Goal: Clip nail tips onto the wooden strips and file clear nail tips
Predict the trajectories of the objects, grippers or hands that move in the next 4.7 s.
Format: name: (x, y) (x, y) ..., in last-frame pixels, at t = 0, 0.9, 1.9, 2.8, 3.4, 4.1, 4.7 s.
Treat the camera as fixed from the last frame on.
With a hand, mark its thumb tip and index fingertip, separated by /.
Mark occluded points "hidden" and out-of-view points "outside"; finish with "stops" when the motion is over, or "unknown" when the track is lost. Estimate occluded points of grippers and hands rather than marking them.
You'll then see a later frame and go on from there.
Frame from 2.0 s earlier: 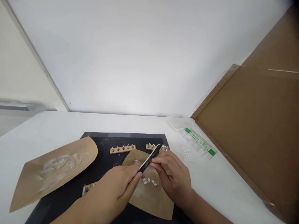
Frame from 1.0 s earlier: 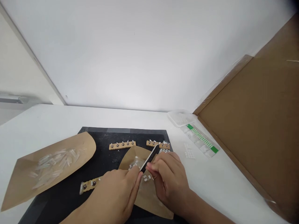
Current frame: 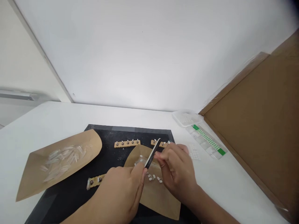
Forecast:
clear nail tip: (155, 154) (149, 166) (155, 153) (150, 164) (156, 153) (153, 161) (162, 152)
left hand: (144, 173)/(140, 185) (142, 173)/(139, 184) (142, 171)/(139, 181) (142, 171)/(140, 181) (143, 172)/(141, 184) (142, 170)/(141, 180) (144, 161)/(145, 170)
right hand: (160, 156)/(161, 166) (157, 160)/(159, 171) (159, 156)/(162, 168) (157, 157)/(158, 168) (159, 155)/(162, 166) (161, 159)/(160, 165) (164, 151)/(165, 156)

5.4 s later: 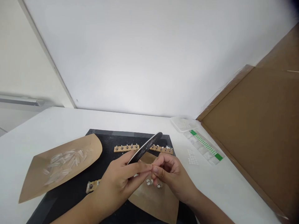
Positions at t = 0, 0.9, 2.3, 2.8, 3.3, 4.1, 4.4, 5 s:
black nail file: (144, 149) (145, 148) (151, 159) (150, 157) (150, 157) (149, 157) (148, 158) (148, 160)
clear nail tip: (152, 167) (155, 168) (154, 156) (154, 153) (154, 153) (153, 152) (150, 157) (146, 166)
left hand: (145, 169)/(153, 169) (145, 164)/(149, 158) (146, 173)/(156, 165) (145, 171)/(155, 174) (145, 173)/(156, 170) (144, 172)/(154, 169) stops
right hand: (152, 167)/(156, 172) (158, 167)/(157, 169) (156, 161)/(156, 169) (156, 158)/(155, 165) (155, 158)/(155, 165) (155, 157)/(154, 164) (153, 158)/(154, 167) (152, 162)/(152, 170)

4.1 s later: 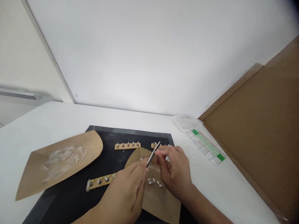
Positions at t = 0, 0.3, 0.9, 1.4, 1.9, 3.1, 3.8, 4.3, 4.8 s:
black nail file: (151, 157) (150, 158) (150, 160) (149, 159) (149, 158) (150, 158) (142, 147) (114, 127) (108, 127)
clear nail tip: (156, 152) (152, 157) (148, 166) (151, 160) (150, 160) (151, 158) (159, 168) (160, 172) (158, 174)
left hand: (146, 173)/(156, 170) (146, 173)/(156, 171) (145, 174)/(155, 171) (146, 174)/(157, 176) (146, 174)/(157, 166) (146, 172)/(152, 183) (139, 158)/(144, 150) (115, 132)/(115, 125) (109, 130)/(108, 124)
right hand: (157, 157)/(157, 164) (155, 158)/(156, 167) (154, 162)/(155, 171) (156, 159)/(157, 168) (156, 159)/(156, 168) (155, 160)/(157, 169) (162, 164)/(164, 168) (162, 169)/(166, 173) (158, 175)/(164, 175)

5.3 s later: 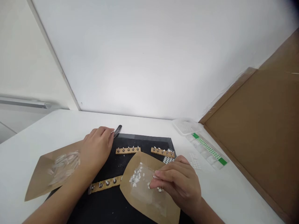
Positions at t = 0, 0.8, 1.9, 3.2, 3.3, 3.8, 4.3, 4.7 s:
clear nail tip: (154, 177) (153, 180) (151, 173) (153, 188) (154, 188) (156, 192) (157, 190) (154, 187)
left hand: (114, 134)/(113, 131) (149, 183)/(157, 179) (147, 169)/(147, 178) (148, 187)/(154, 190) (149, 188)/(155, 192) (149, 194)/(157, 200) (145, 179)/(152, 181) (151, 190)/(158, 187)
right hand: (149, 183)/(157, 178) (148, 182)/(153, 182) (152, 170)/(155, 178) (152, 194)/(158, 188) (154, 195)/(158, 188) (157, 197)/(162, 193) (158, 195)/(163, 190) (156, 193)/(160, 189)

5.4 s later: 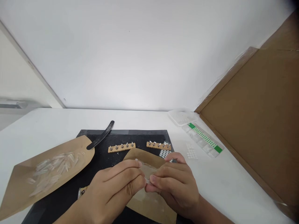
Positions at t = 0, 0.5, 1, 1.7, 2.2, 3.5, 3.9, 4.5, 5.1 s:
clear nail tip: (147, 180) (147, 176) (151, 176) (155, 171) (156, 169) (152, 169) (153, 168) stops
left hand: (136, 182)/(149, 182) (130, 184)/(146, 176) (132, 167)/(131, 179) (132, 172)/(129, 182) (138, 180)/(143, 179) (133, 168)/(144, 163) (137, 172)/(133, 176) (133, 171)/(149, 160) (133, 173)/(146, 171)
right hand: (147, 183)/(154, 184) (147, 176)/(154, 181) (152, 176)/(158, 179) (155, 172)/(160, 174) (156, 170)/(162, 173) (153, 170)/(157, 172) (153, 169)/(157, 172) stops

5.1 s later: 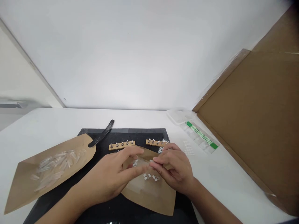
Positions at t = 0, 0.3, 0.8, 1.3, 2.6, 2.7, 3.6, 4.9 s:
clear nail tip: (151, 161) (150, 164) (149, 165) (146, 170) (143, 171) (143, 171) (76, 194) (86, 184)
left hand: (134, 167)/(146, 165) (135, 168)/(131, 175) (133, 165)/(130, 172) (141, 172)/(144, 174) (146, 173)/(143, 181) (145, 174)/(142, 181) (73, 204)/(73, 193) (88, 187)/(91, 178)
right hand: (152, 162)/(156, 164) (150, 166)/(156, 167) (149, 166)/(156, 169) (147, 172)/(156, 178) (140, 182)/(146, 169) (140, 182)/(147, 169) (119, 197)/(123, 185) (97, 189)/(95, 186)

